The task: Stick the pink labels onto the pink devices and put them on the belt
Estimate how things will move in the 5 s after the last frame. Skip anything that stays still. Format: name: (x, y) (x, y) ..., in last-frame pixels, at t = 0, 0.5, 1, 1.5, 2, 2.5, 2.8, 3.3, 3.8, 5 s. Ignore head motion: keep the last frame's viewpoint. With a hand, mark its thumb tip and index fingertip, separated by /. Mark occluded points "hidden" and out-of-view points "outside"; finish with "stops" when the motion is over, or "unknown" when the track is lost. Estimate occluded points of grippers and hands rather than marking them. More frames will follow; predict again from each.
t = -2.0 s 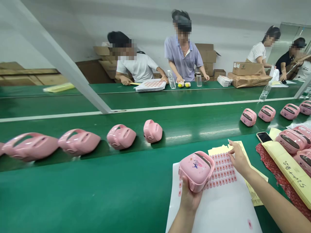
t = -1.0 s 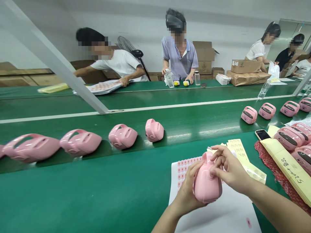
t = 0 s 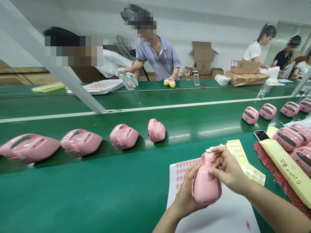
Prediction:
pink toy device with handle: (207, 181) (206, 184) (200, 185) (202, 192) (185, 180) (183, 171) (183, 172) (180, 173) (178, 175) (177, 177)
left hand: (212, 200)/(200, 164) (211, 206)/(200, 167) (207, 202)/(196, 168) (207, 211)/(197, 177) (169, 189)/(176, 168) (168, 172)/(182, 161) (169, 172)/(187, 158) (166, 173)/(184, 161) (164, 174)/(182, 160) (166, 177)/(183, 161)
right hand: (209, 172)/(210, 154) (209, 174)/(208, 155) (211, 185)/(205, 169) (206, 171)/(207, 150) (225, 159)/(219, 146) (199, 165)/(210, 152) (200, 166)/(209, 156) (195, 166)/(203, 149) (192, 169)/(202, 150) (189, 176)/(194, 154)

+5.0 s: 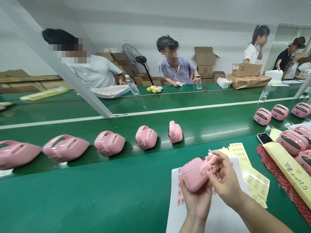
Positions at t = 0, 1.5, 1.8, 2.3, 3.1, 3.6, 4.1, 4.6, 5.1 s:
pink toy device with handle: (197, 173) (188, 180) (184, 173) (212, 122) stops
pink toy device with handle: (175, 132) (175, 132) (175, 132) (175, 132) (180, 150) (183, 183) (174, 179) (175, 183) (179, 184)
left hand: (183, 174)/(197, 159) (175, 179)/(191, 167) (169, 185)/(178, 164) unknown
right hand: (208, 171)/(211, 151) (197, 179)/(206, 148) (203, 162)/(204, 151) (216, 120)/(220, 112) (198, 143)/(200, 135) (240, 171)/(240, 172) (239, 178)/(240, 180) (237, 178)/(237, 179) (233, 170)/(236, 176)

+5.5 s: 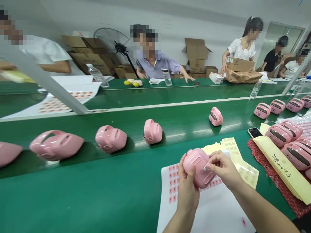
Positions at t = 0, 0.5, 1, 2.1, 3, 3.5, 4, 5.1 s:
pink toy device with handle: (199, 168) (197, 169) (180, 175) (180, 171) (175, 175) (165, 183) (172, 187) (175, 199)
left hand: (191, 162)/(186, 153) (189, 163)/(184, 154) (162, 171)/(169, 160) (167, 173)/(180, 159) (165, 175)/(175, 161) (146, 187)/(153, 173) (178, 208)/(156, 173) (168, 223)/(165, 182)
right hand: (204, 166)/(207, 167) (202, 165)/(205, 168) (220, 153)/(214, 146) (189, 166)/(198, 152) (185, 167)/(196, 145) (208, 159)/(201, 152) (200, 159)/(202, 149) (178, 186)/(168, 167)

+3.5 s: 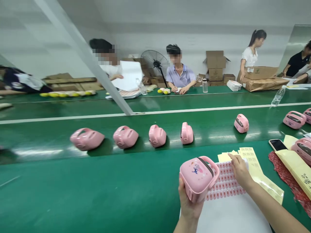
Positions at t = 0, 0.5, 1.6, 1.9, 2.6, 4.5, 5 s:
pink toy device with handle: (198, 177) (207, 181) (210, 192) (209, 192) (204, 193) (215, 126) (217, 125)
left hand: (184, 178)/(188, 166) (214, 201)/(194, 166) (205, 213)/(201, 175) (209, 212)/(202, 176) (208, 212)/(199, 175) unknown
right hand: (233, 162)/(227, 154) (229, 160)/(231, 151) (213, 180)/(206, 161) (213, 180)/(207, 162) (208, 179)/(207, 167) (216, 122)/(219, 120) (191, 131)/(197, 123)

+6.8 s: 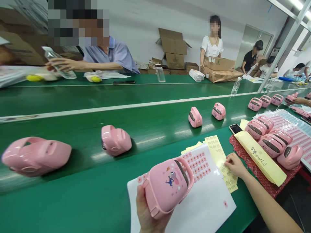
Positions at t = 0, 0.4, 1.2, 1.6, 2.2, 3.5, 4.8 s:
pink toy device with handle: (168, 185) (168, 185) (176, 179) (174, 180) (171, 181) (146, 191) (131, 209)
left hand: (143, 180)/(152, 172) (143, 181)/(151, 173) (161, 177)/(159, 165) (158, 177)/(157, 166) (153, 179)/(153, 168) (120, 199)/(138, 181) (94, 221)/(117, 191)
right hand: (225, 163)/(227, 165) (224, 162)/(226, 164) (182, 176)/(184, 177) (179, 175)/(181, 177) (175, 178)/(176, 181) (150, 188)/(166, 166) (161, 172)/(164, 152)

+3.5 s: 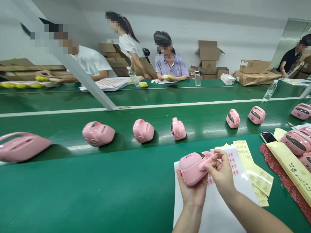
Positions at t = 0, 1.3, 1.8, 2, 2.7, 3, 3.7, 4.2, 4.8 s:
pink toy device with handle: (195, 168) (186, 177) (185, 183) (184, 187) (191, 193) (192, 193) (194, 202) (195, 196) (214, 124)
left hand: (181, 168)/(191, 159) (170, 176)/(180, 162) (169, 188)/(180, 173) (180, 201)/(170, 167) (185, 222)/(178, 180) (189, 222)/(182, 183) (198, 232)/(189, 187) (192, 225)/(186, 177) (202, 196)/(203, 192)
right hand: (204, 164)/(213, 152) (207, 156)/(210, 142) (216, 157)/(209, 148) (214, 155)/(212, 147) (190, 182)/(190, 160) (193, 183)/(191, 161) (200, 173)/(194, 155) (197, 172)/(196, 160) (220, 119)/(225, 109)

